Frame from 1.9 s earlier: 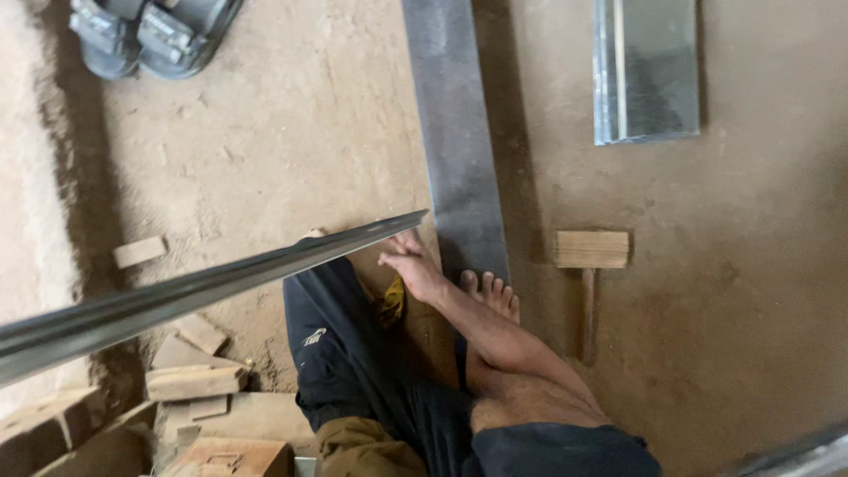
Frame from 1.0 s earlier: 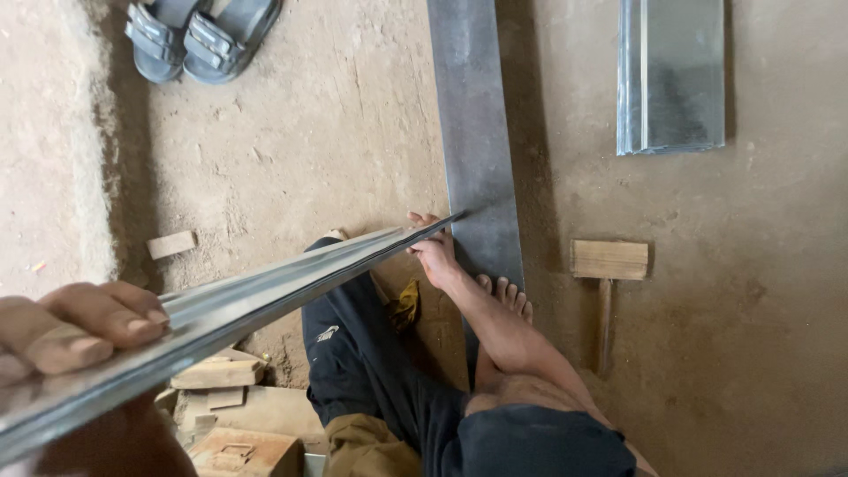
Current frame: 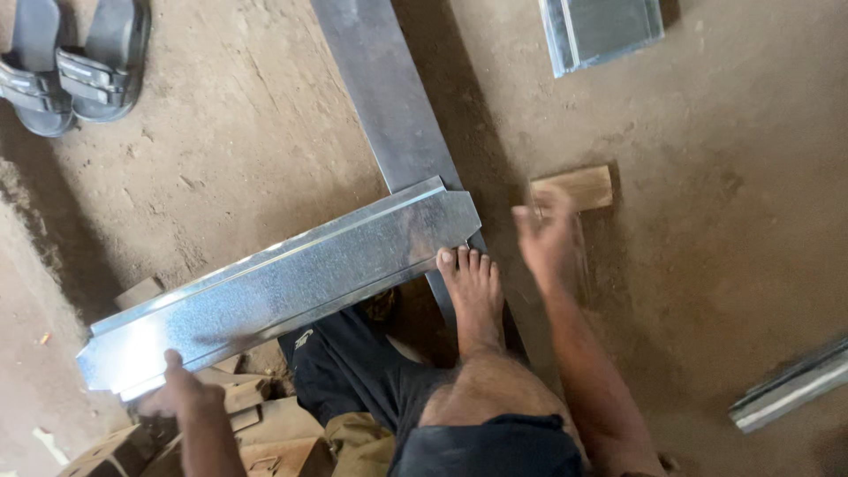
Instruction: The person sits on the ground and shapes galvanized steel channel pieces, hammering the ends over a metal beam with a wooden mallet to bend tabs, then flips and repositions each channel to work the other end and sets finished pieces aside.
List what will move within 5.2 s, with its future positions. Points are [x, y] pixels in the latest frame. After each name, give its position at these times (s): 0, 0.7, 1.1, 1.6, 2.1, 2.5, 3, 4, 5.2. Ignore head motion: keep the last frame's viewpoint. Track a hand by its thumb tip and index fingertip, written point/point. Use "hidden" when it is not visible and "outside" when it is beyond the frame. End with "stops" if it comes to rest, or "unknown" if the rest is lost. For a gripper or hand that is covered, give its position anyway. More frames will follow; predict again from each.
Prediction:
galvanized steel channel with end tabs: [278, 288] [289, 288] [289, 285] [288, 284] [282, 284] [308, 259] [305, 252] [308, 246] [304, 251]
wooden mallet: [574, 200] [568, 230] [548, 215] [559, 195] [557, 189] [557, 189] [557, 189] [559, 193] [658, 172]
left hand: [178, 347]/[164, 359] [439, 209]/[416, 183] [441, 208]/[418, 184] [354, 220]/[335, 186] [207, 323]/[194, 329] [277, 325]/[279, 276] [441, 200]/[411, 161] stops
right hand: [512, 217]/[545, 193] [556, 279]/[557, 284] [554, 282]/[554, 293] [563, 253]/[572, 257] [481, 181]/[472, 188] [480, 183]/[477, 195] [472, 179]/[474, 194] [547, 242]/[568, 240] [597, 217]/[557, 229]

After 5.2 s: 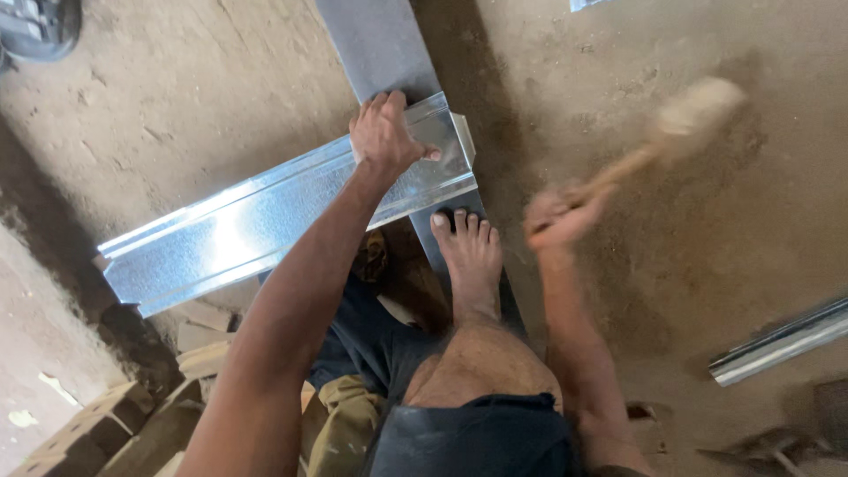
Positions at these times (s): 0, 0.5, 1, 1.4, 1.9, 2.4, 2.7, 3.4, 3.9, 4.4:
galvanized steel channel with end tabs: [288, 212] [277, 210] [290, 170] [256, 106] [272, 119] [271, 110] outside [242, 255] [266, 249] [269, 250]
wooden mallet: [678, 127] [542, 154] [558, 196] [356, 181] [419, 119] [606, 189] [595, 197] [589, 200] [552, 159] [635, 180]
left hand: [434, 157]/[404, 112] [440, 155]/[404, 97] [305, 193]/[304, 171] [248, 31]/[261, 50] [269, 48]/[275, 66] [170, 132]/[196, 125] outside [328, 165]/[312, 176] [428, 161]/[393, 126] [431, 167]/[401, 136]
right hand: [605, 177]/[560, 188] [553, 196]/[549, 222] [472, 232]/[464, 217] [411, 255]/[418, 242] [422, 229]/[431, 225] [583, 258]/[590, 257] [564, 254]/[569, 252] [556, 257]/[563, 259] [537, 241]/[546, 237] [581, 245]/[563, 245]

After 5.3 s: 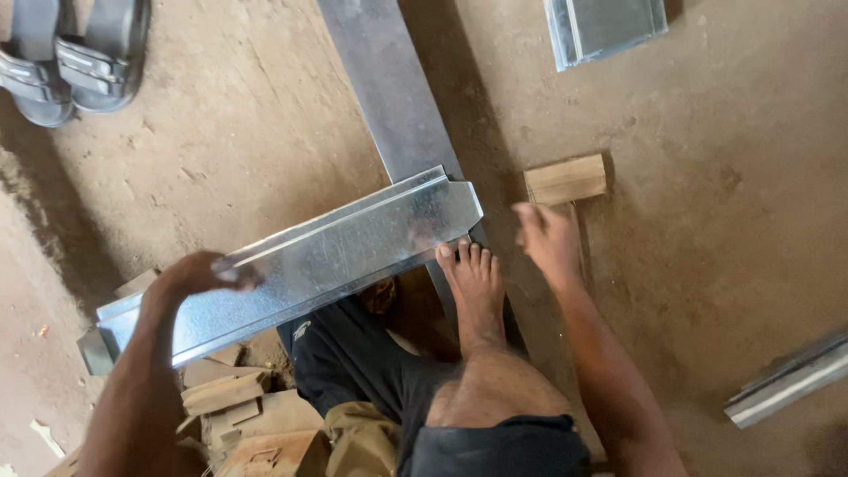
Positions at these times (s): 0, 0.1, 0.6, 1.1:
galvanized steel channel with end tabs: [285, 270] [274, 272] [306, 254] [304, 252]
left hand: [261, 278]/[253, 256] [236, 299]/[221, 280] [266, 313]/[267, 284] [448, 198]/[418, 154]
right hand: [525, 208]/[520, 212] [486, 184]/[481, 206] [476, 177]/[477, 188] [475, 175]/[475, 192]

